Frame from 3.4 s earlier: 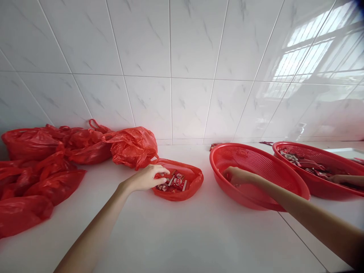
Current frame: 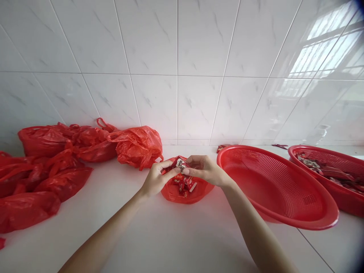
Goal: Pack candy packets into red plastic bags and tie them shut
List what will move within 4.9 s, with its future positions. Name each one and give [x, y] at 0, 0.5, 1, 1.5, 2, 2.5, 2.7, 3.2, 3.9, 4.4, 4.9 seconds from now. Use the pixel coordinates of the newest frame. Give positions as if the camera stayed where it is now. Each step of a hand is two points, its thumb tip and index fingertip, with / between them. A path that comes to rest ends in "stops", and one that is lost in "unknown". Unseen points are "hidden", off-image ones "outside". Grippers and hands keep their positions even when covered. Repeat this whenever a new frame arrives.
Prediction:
red plastic bag with candy: [187, 187] [187, 187] [187, 187] [187, 187] [187, 187] [187, 187] [187, 187] [187, 187] [187, 187] [184, 183] [181, 181]
dark red candy packet: [180, 165] [182, 159] [182, 167] [180, 163] [182, 163] [181, 163] [183, 164] [185, 165] [189, 169] [186, 176] [186, 176]
left hand: [182, 169]/[185, 170] [182, 170]/[183, 163] [180, 169]/[185, 169] [179, 167]/[178, 177] [181, 169]/[178, 180] [179, 168]/[177, 181] [179, 169]/[177, 181] [179, 168]/[180, 180] [177, 172]/[179, 172] [166, 175]/[166, 161] [160, 162]/[164, 155]
right hand: [184, 172]/[183, 170] [189, 155]/[192, 159] [184, 165]/[186, 167] [186, 157]/[191, 164] [188, 156]/[193, 163] [189, 157]/[187, 161] [189, 157]/[187, 162] [190, 157]/[183, 161] [189, 167]/[189, 168] [198, 175]/[194, 171] [205, 183]/[205, 180]

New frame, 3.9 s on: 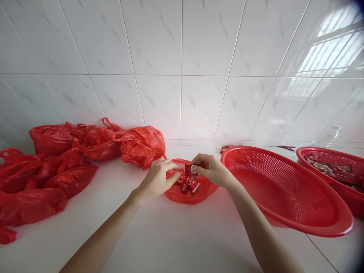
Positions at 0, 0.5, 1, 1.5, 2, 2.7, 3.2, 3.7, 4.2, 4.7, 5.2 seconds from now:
red plastic bag with candy: [190, 187] [187, 183] [185, 181] [181, 174] [182, 175] [184, 170] [191, 179] [195, 176] [191, 167] [191, 166] [187, 166]
dark red candy packet: [193, 169] [190, 176] [190, 176] [190, 176] [190, 176] hidden hidden hidden hidden hidden hidden
left hand: [180, 172]/[182, 172] [169, 175]/[169, 160] [163, 161]/[167, 155] [155, 152]/[160, 146] [156, 151]/[161, 147] [157, 149]/[158, 139] [189, 154]/[184, 135] [188, 135]/[186, 131] [176, 143]/[169, 125] [172, 143]/[166, 133] [171, 139]/[171, 143]
right hand: [192, 167]/[192, 168] [202, 176]/[197, 172] [208, 184]/[208, 181] [207, 175]/[201, 164] [206, 172]/[205, 173] [226, 144]/[225, 128] [208, 159]/[202, 138] [193, 160]/[193, 150] [208, 144]/[201, 146] [208, 144]/[201, 146] [211, 142]/[206, 149]

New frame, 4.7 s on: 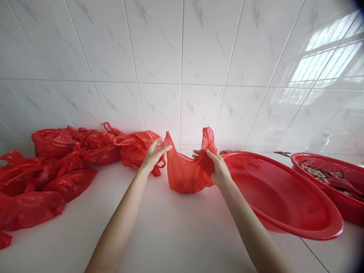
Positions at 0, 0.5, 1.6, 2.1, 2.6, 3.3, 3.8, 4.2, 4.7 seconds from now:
red plastic bag with candy: [189, 170] [186, 170] [189, 184] [186, 188] [189, 187] [188, 186] [186, 188] [189, 187] [188, 184]
left hand: [171, 148]/[166, 138] [171, 144]/[171, 148] [193, 157]/[190, 154] unknown
right hand: [206, 149]/[200, 151] [209, 148]/[204, 154] [193, 173]/[192, 173] [196, 171]/[189, 169] [196, 165]/[192, 164] [196, 166]/[193, 167] [208, 189]/[206, 193] [200, 159]/[201, 165] [188, 173]/[188, 169]

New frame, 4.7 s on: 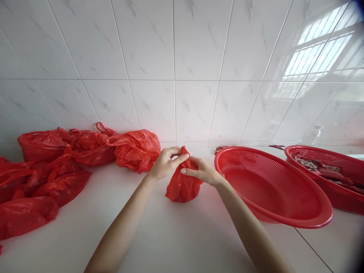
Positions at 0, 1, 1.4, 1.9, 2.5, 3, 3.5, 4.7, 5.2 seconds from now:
red plastic bag with candy: [184, 182] [178, 176] [189, 172] [188, 171] [184, 187] [178, 177] [180, 181] [119, 197] [36, 167]
left hand: [189, 155]/[188, 161] [183, 152]/[177, 134] [193, 173]/[193, 173] [192, 168]/[194, 166] [180, 151]/[178, 161] [174, 153]/[169, 162] [181, 147]/[182, 161] [110, 172]/[114, 179] [42, 152]/[28, 157]
right hand: [183, 170]/[183, 166] [180, 165]/[186, 171] [192, 152]/[191, 159] [189, 155]/[188, 162] [183, 164]/[183, 175] [182, 170]/[173, 168] [180, 171]/[189, 177] [187, 177]/[179, 167] [194, 202]/[188, 203]

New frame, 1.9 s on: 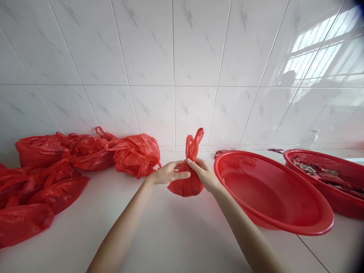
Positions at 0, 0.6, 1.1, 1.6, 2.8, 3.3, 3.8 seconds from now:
red plastic bag with candy: [187, 177] [183, 193] [177, 182] [179, 187] [117, 204] [32, 173] hidden
left hand: [191, 173]/[193, 171] [179, 155]/[178, 166] [173, 158]/[168, 166] [181, 152]/[181, 166] [109, 178]/[113, 185] [39, 157]/[25, 163] unknown
right hand: [188, 160]/[187, 167] [182, 170]/[182, 180] [182, 176]/[172, 174] [179, 176]/[188, 182] [186, 183]/[179, 173] [193, 208]/[188, 210] [193, 221]/[188, 227]

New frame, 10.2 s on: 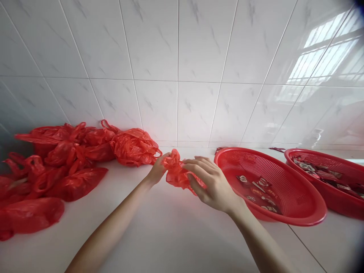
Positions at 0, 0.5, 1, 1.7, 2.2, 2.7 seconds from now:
empty red plastic bag: [179, 172] [182, 178] [182, 191] [185, 193] [179, 188] [185, 188]
left hand: [176, 162]/[175, 163] [166, 165]/[169, 158] [182, 184]/[184, 192] [184, 186]/[185, 193] [169, 192]/[176, 173] [164, 193]/[179, 178]
right hand: [194, 176]/[185, 172] [197, 200]/[208, 196] [208, 199]/[208, 202] [212, 200]/[208, 201] [208, 191]/[206, 199] [202, 200]/[196, 197]

